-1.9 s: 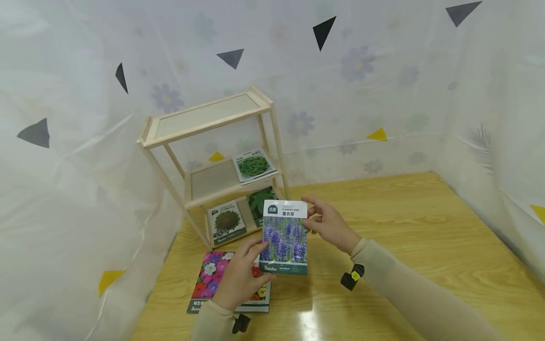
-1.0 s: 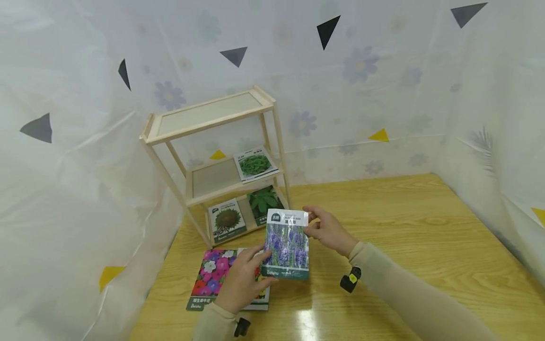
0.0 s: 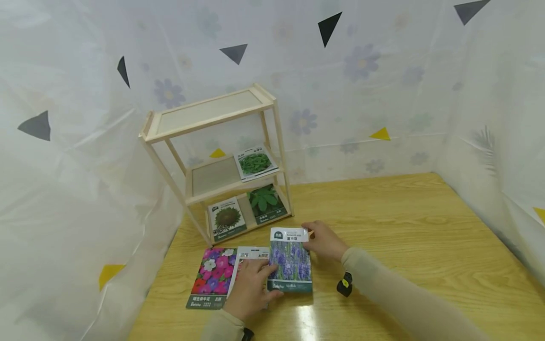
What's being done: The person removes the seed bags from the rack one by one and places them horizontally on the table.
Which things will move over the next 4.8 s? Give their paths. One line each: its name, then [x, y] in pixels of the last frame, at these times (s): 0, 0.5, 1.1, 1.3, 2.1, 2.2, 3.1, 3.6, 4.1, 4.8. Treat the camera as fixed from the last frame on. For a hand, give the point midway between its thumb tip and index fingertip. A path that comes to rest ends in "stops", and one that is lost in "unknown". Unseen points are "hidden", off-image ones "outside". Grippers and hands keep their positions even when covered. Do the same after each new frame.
lavender seed packet: [290, 260] [292, 270] [292, 273] stops
left hand: [283, 280] [285, 287] [287, 290] [287, 292] [287, 296] [287, 295] [286, 296] [271, 259] [251, 201] unknown
right hand: [304, 235] [305, 247] [305, 252] [304, 252] [302, 253] [302, 253] [302, 251] [307, 225] [290, 198] unknown

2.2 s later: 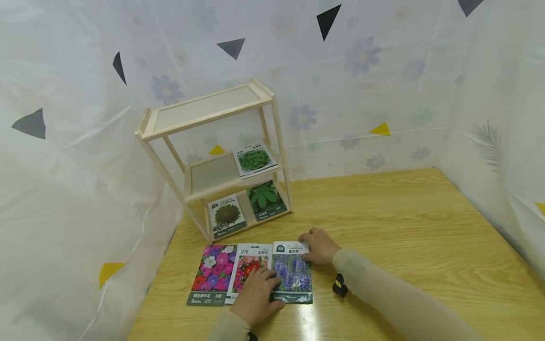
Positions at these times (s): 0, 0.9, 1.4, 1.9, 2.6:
left hand: [287, 292] [286, 293] [271, 256] [250, 199] unknown
right hand: [302, 250] [302, 248] [306, 222] [290, 195] unknown

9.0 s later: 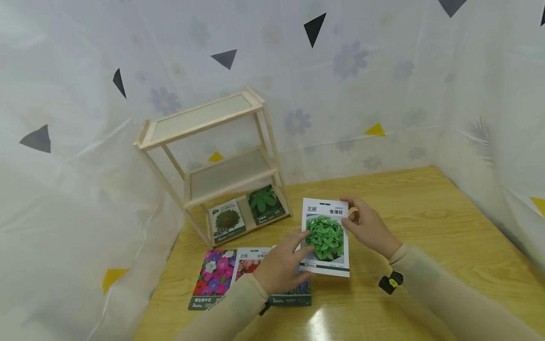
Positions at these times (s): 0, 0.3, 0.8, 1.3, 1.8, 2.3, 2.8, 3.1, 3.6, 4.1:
white mint seed packet: [325, 237] [327, 243] [331, 259] [331, 268] [331, 269] [331, 270] [330, 270] stops
left hand: [317, 261] [320, 268] [327, 283] [328, 291] [328, 290] [327, 293] [325, 294] [325, 293] [298, 257] unknown
right hand: [342, 208] [338, 214] [336, 233] [334, 246] [334, 249] [332, 250] [331, 250] [332, 248] [322, 233] unknown

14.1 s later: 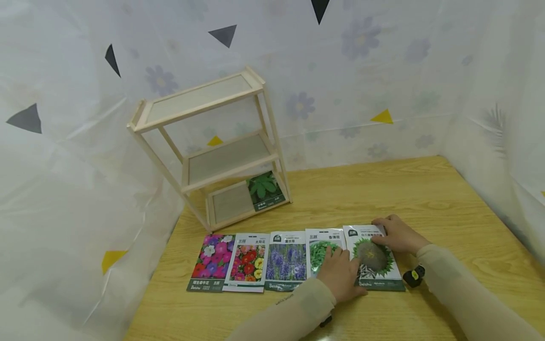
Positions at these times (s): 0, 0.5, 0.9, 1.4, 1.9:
left hand: [366, 280] [365, 281] [364, 279] [323, 233] unknown
right hand: [373, 231] [373, 232] [374, 230] [349, 211] unknown

